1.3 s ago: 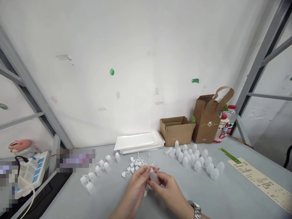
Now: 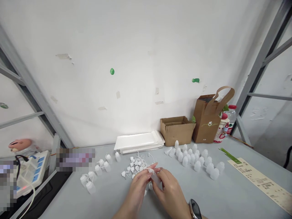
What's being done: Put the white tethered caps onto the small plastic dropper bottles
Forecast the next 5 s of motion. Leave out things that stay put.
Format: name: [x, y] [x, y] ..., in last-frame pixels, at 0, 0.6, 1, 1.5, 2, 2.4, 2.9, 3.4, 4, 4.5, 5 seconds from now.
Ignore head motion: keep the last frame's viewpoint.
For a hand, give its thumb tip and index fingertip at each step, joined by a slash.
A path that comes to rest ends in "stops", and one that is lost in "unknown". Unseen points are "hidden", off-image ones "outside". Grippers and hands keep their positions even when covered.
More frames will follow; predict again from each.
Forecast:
small translucent dropper bottle: [155, 177] [154, 176] [153, 176] [152, 178] [143, 166] [144, 166] [144, 169] [144, 168] [148, 172] [150, 176] [148, 175]
thin white cap tether: [154, 170] [153, 166] [152, 166] [148, 168] [137, 156] [136, 159] [137, 162] [139, 161] [150, 167] [154, 172] [152, 168]
white needle-tip cap: hidden hidden hidden hidden hidden [154, 175] [153, 175] [151, 172] [155, 167] [158, 174] [157, 171]
left hand: [153, 172]/[157, 166] [149, 172]/[156, 165] [148, 171]/[156, 166] [149, 171]/[154, 165] [142, 160]/[141, 156] [141, 160]/[136, 162] [143, 161]/[138, 164] [148, 165]/[141, 164] [153, 173]/[149, 171] [150, 178]/[148, 156] [149, 175]/[147, 157]
right hand: [155, 179]/[152, 178] [150, 180]/[157, 185] [148, 182]/[156, 185] [150, 186]/[153, 191] [158, 163]/[157, 167] [157, 174]/[154, 173] [156, 176]/[151, 172] [153, 177]/[149, 176] [156, 168]/[155, 167] [160, 173]/[158, 176] [157, 170]/[157, 174]

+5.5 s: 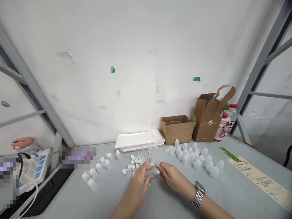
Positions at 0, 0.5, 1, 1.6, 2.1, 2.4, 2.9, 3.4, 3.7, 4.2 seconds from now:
thin white cap tether: [154, 164] [154, 163] [155, 164] [160, 159] stops
white needle-tip cap: [157, 171] [157, 168] [157, 172] [154, 164] [155, 165] [155, 165] [158, 168] stops
left hand: [150, 174]/[151, 160] [148, 173]/[151, 160] [149, 175]/[155, 166] [150, 167]/[146, 157] [151, 168]/[146, 157] [152, 169]/[147, 158] [155, 173]/[150, 161] [155, 173]/[150, 161] stops
right hand: [158, 165]/[160, 175] [158, 166]/[159, 172] [157, 162]/[161, 178] [165, 155]/[163, 155] [164, 155]/[164, 162] [163, 156]/[166, 165] [162, 157]/[167, 168] [163, 157]/[164, 167] stops

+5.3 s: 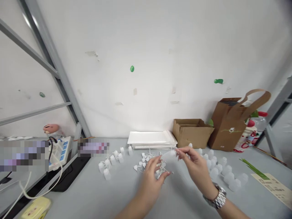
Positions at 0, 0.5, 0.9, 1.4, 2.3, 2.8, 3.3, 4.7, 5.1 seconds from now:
small translucent dropper bottle: [167, 156] [128, 155] stops
small translucent dropper bottle: [191, 160] [191, 160] [191, 160] [191, 160] [192, 162] [172, 168] [169, 168] [164, 170] [163, 171]
thin white cap tether: [174, 150] [127, 148] [126, 150] hidden hidden hidden [159, 168] [165, 162] [162, 163]
white needle-tip cap: [174, 153] [128, 150] [126, 153] stops
left hand: [166, 171]/[163, 157] [173, 188]/[174, 174] [172, 186]/[174, 177] [156, 168]/[155, 166] [157, 167]/[157, 171] [158, 168]/[157, 170] [158, 171]/[159, 171] [163, 162]/[164, 161] [162, 163]/[163, 164]
right hand: [178, 151]/[176, 153] [127, 146]/[127, 151] [127, 146]/[127, 148] [183, 154]/[177, 154] [193, 155]/[194, 160] [174, 164]/[174, 166] [169, 168]/[170, 171] [164, 172]/[162, 170] [163, 172]/[162, 180]

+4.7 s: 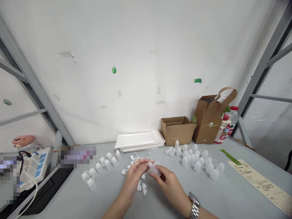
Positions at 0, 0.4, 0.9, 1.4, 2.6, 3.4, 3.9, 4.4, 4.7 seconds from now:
thin white cap tether: [151, 162] [148, 164] [139, 161] [143, 162] [148, 163] [149, 165] [149, 164] [149, 163] [151, 163]
left hand: [149, 163]/[150, 162] [149, 164]/[150, 164] [139, 157]/[139, 159] [143, 159]/[143, 165] [147, 165]/[151, 162] [150, 168]/[155, 162] [150, 169]/[155, 161] [149, 167]/[154, 161] [150, 168]/[155, 165]
right hand: [152, 173]/[150, 171] [150, 173]/[150, 181] [152, 172]/[155, 180] [151, 171]/[148, 174] [150, 173]/[150, 176] [155, 174]/[154, 178] [150, 176]/[155, 182] [149, 174]/[155, 180] [151, 174]/[155, 182]

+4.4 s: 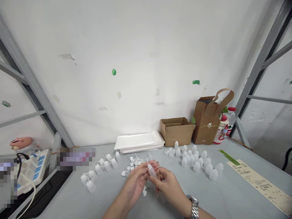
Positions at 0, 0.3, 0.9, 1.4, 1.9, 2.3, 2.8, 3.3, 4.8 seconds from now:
thin white cap tether: [148, 164] [151, 164] [153, 168] [150, 164] [150, 165] [147, 166] [147, 166] [148, 165] [150, 163]
left hand: [149, 168]/[153, 162] [150, 169]/[154, 166] [153, 168]/[156, 167] [149, 169]/[154, 165] [146, 169]/[153, 165] [146, 169]/[153, 164] [148, 167]/[152, 166] [149, 168]/[154, 161] [149, 170]/[154, 163]
right hand: [149, 175]/[154, 181] [151, 175]/[155, 183] [152, 178]/[151, 180] [149, 176]/[151, 183] [148, 177]/[151, 184] [149, 180]/[153, 187] [148, 178]/[153, 181] [149, 176]/[149, 177] [149, 174]/[154, 178]

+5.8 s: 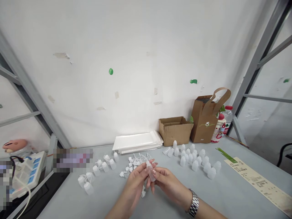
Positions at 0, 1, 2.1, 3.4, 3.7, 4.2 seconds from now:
small translucent dropper bottle: [151, 174] [138, 165] [146, 171] [147, 172] [147, 172] [146, 168]
thin white cap tether: [146, 159] [130, 157] [149, 167] [151, 166] [152, 166] [151, 161]
white needle-tip cap: [143, 194] [143, 194] [154, 168] [155, 170] [154, 171] [153, 165]
left hand: [149, 167]/[153, 161] [138, 159]/[132, 158] [148, 173]/[151, 165] [147, 174]/[149, 163] [147, 174]/[150, 164] [146, 169]/[147, 161]
right hand: [152, 170]/[148, 184] [143, 197]/[141, 193] [154, 168]/[153, 169] [153, 170]/[155, 173] [153, 166]/[158, 176] [157, 165]/[154, 163]

